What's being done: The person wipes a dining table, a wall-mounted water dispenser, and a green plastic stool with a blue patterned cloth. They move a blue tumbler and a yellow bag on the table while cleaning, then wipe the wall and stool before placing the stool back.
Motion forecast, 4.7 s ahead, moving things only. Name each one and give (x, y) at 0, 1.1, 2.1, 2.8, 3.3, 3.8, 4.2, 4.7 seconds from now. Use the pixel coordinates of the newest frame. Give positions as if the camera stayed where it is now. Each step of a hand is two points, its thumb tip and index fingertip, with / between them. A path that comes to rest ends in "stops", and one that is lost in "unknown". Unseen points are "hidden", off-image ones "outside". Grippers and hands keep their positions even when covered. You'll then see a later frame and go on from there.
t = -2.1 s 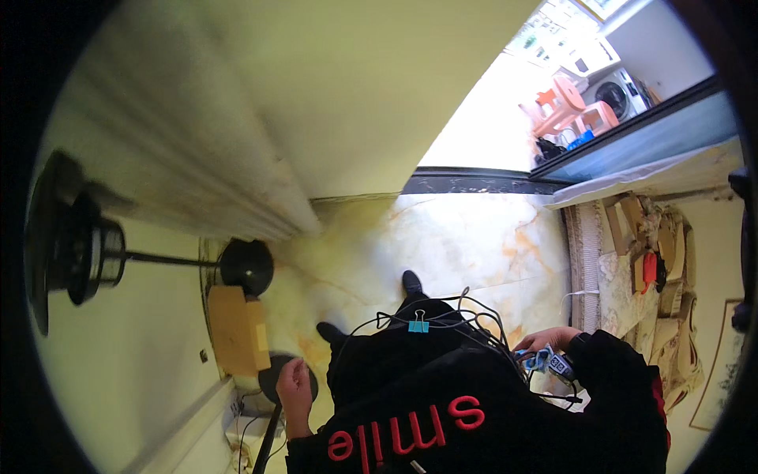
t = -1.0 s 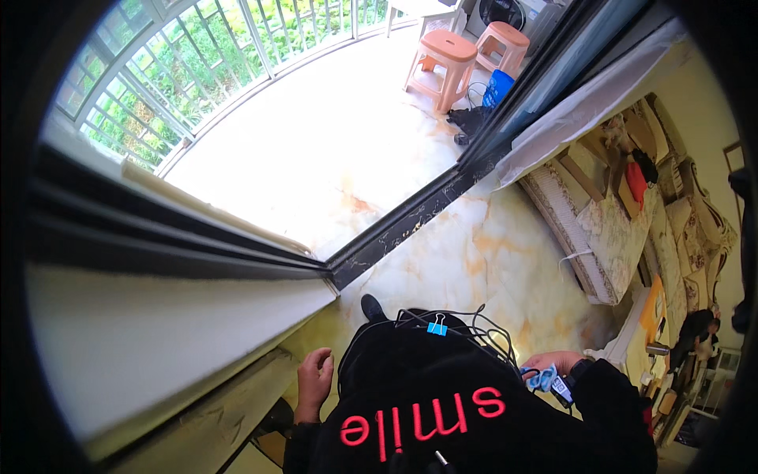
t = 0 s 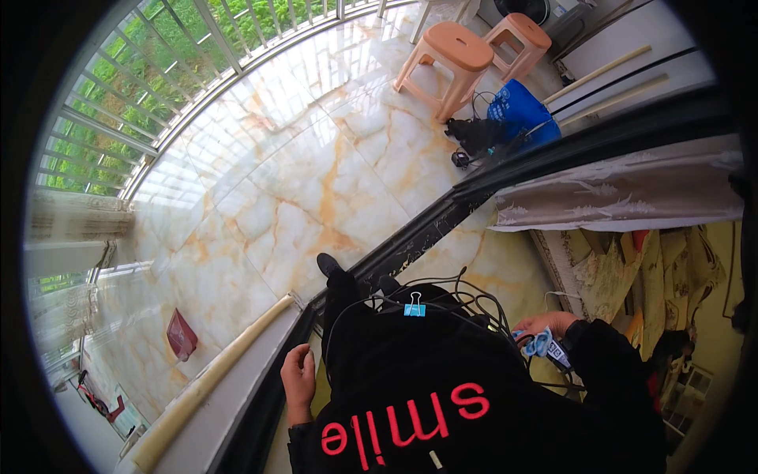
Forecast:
blue and white patterned cloth: (537, 344) (546, 279) hidden outside outside outside outside outside
left hand: (308, 355)/(306, 348) (366, 394)/(361, 389) outside outside outside outside outside outside
right hand: (514, 346)/(515, 350) (530, 291)/(531, 291) (376, 399)/(376, 393) outside outside outside outside outside

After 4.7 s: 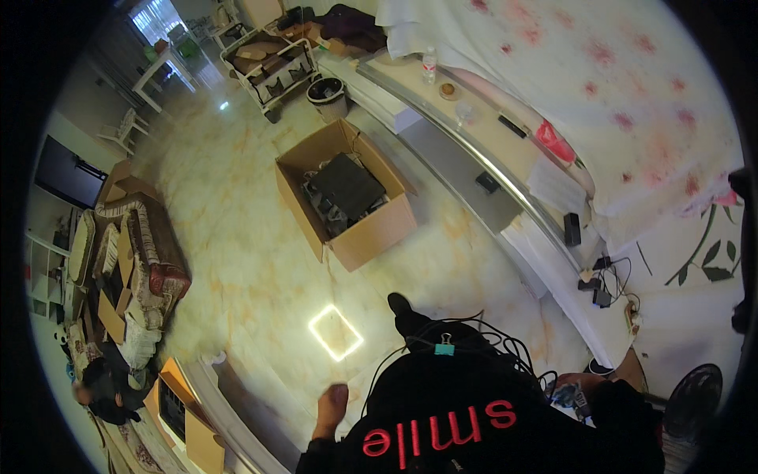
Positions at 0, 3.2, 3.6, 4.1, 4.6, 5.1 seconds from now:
blue and white patterned cloth: (567, 397) (171, 27) (173, 63) (172, 58) stops
left hand: (346, 391)/(347, 388) (132, 62)/(131, 61) (171, 64)/(176, 64) (172, 58)/(175, 58) (164, 60)/(167, 60) (166, 56)/(168, 56)
right hand: (558, 406)/(547, 406) (172, 25)/(174, 23) (170, 63)/(172, 62) (168, 58)/(170, 60) (164, 55)/(166, 57) (183, 35)/(183, 38)

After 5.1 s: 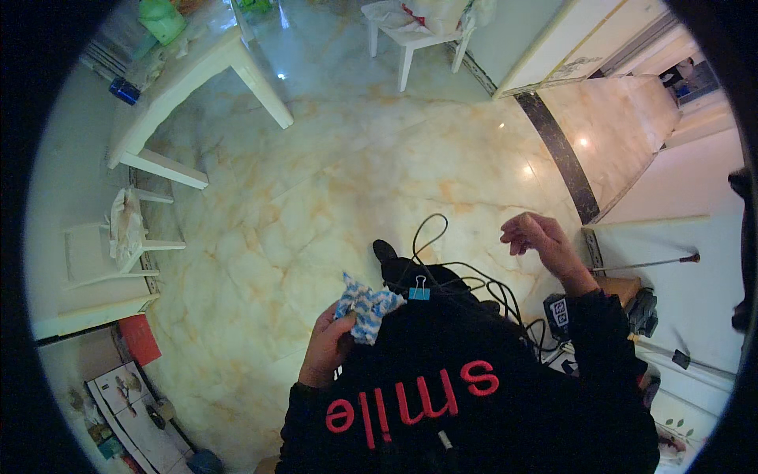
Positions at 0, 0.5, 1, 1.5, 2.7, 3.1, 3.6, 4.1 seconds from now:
blue and white patterned cloth: (366, 308) (260, 174) (199, 121) (205, 75) (214, 50) (222, 34) stops
left hand: (351, 315)/(362, 296) (246, 178)/(262, 170) (188, 124)/(205, 120) (195, 79)/(206, 78) (164, 90)/(159, 86) (165, 92)/(161, 87) (157, 99)/(151, 96) (157, 98)/(152, 95)
right hand: (524, 217)/(507, 233) (382, 28)/(379, 32) unknown

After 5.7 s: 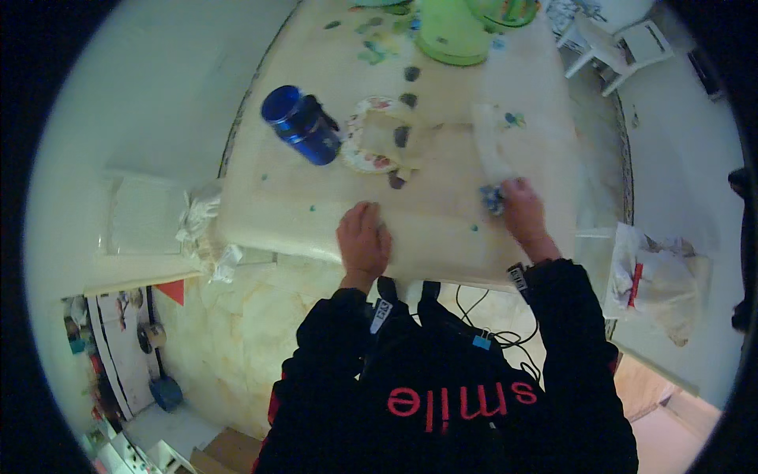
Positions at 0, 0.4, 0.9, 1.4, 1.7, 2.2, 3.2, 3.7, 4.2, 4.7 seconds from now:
blue and white patterned cloth: (491, 199) (492, 224) (257, 273) (314, 218) (286, 213) (216, 196) (322, 140) (299, 120) (299, 35) (296, 144)
left hand: (383, 230)/(376, 205) (320, 226)/(305, 206) (261, 241)/(253, 219) (242, 229)/(232, 203) (229, 227)/(230, 204) (210, 205)/(226, 193) (308, 142)/(314, 137) (283, 124)/(293, 115) (297, 44)/(305, 39) (277, 159)/(282, 158)
right hand: (495, 201)/(493, 191) (497, 231)/(500, 218) (276, 276)/(265, 265) (318, 232)/(319, 218) (291, 224)/(292, 210) (214, 211)/(217, 194) (270, 223)/(274, 214) (274, 229)/(276, 223) (274, 227)/(276, 223) (262, 222)/(267, 218)

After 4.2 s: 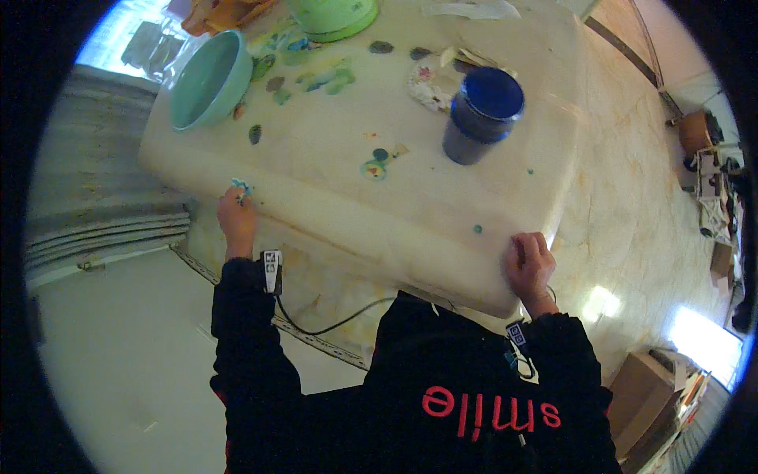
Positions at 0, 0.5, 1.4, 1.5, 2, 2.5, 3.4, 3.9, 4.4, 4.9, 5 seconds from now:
blue and white patterned cloth: (242, 188) (425, 196) (410, 239) (400, 244) (345, 213) (416, 156) (531, 200) (377, 154) (313, 147) (348, 61) (374, 41)
left hand: (252, 194)/(251, 180) (434, 228)/(439, 219) (407, 265)/(418, 259) (366, 260)/(376, 249) (264, 201)/(258, 185) (264, 167)/(249, 147) (260, 156)/(244, 138) stops
right hand: (518, 247)/(517, 241) (509, 261)/(509, 251) (410, 268)/(412, 237) (413, 251)/(419, 222) (357, 221)/(359, 205) (412, 171)/(416, 161) (518, 201)/(527, 198) (381, 161)/(381, 149) (332, 135)/(328, 127) (346, 72)/(349, 66) (361, 51)/(367, 46)

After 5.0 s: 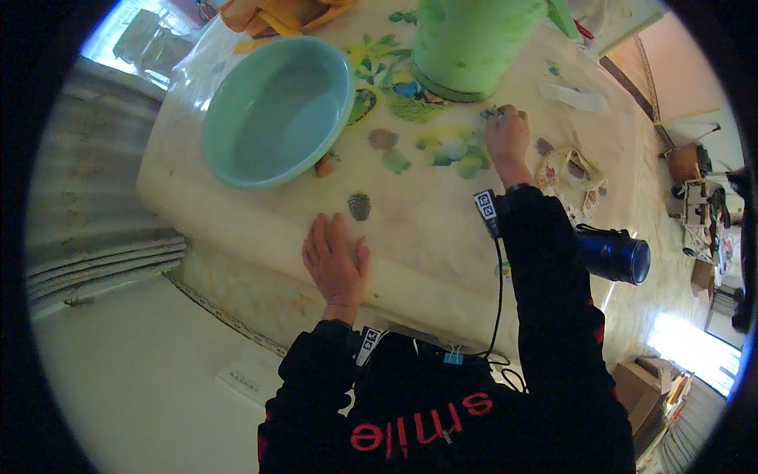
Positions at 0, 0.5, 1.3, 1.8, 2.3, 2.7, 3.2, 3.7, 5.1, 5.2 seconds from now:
blue and white patterned cloth: (491, 115) (400, 141) (366, 121) (395, 172) (384, 253) (439, 243) (532, 292) (406, 269) (374, 232) (459, 245)
left hand: (361, 243)/(337, 216) (363, 245)/(339, 218) (362, 249)/(336, 221) (365, 244)/(343, 219) (336, 250)/(314, 218) (308, 262)/(277, 218) (305, 262)/(277, 216) (303, 266)/(274, 216) (293, 262)/(267, 209) (270, 248)/(244, 199)
right hand: (476, 122)/(481, 117) (406, 145)/(406, 135) (371, 133)/(368, 125) (404, 188)/(404, 179) (397, 260)/(393, 250) (426, 258)/(430, 251) (512, 290)/(517, 286) (411, 295)/(408, 284) (378, 258)/(378, 248) (446, 260)/(450, 252)

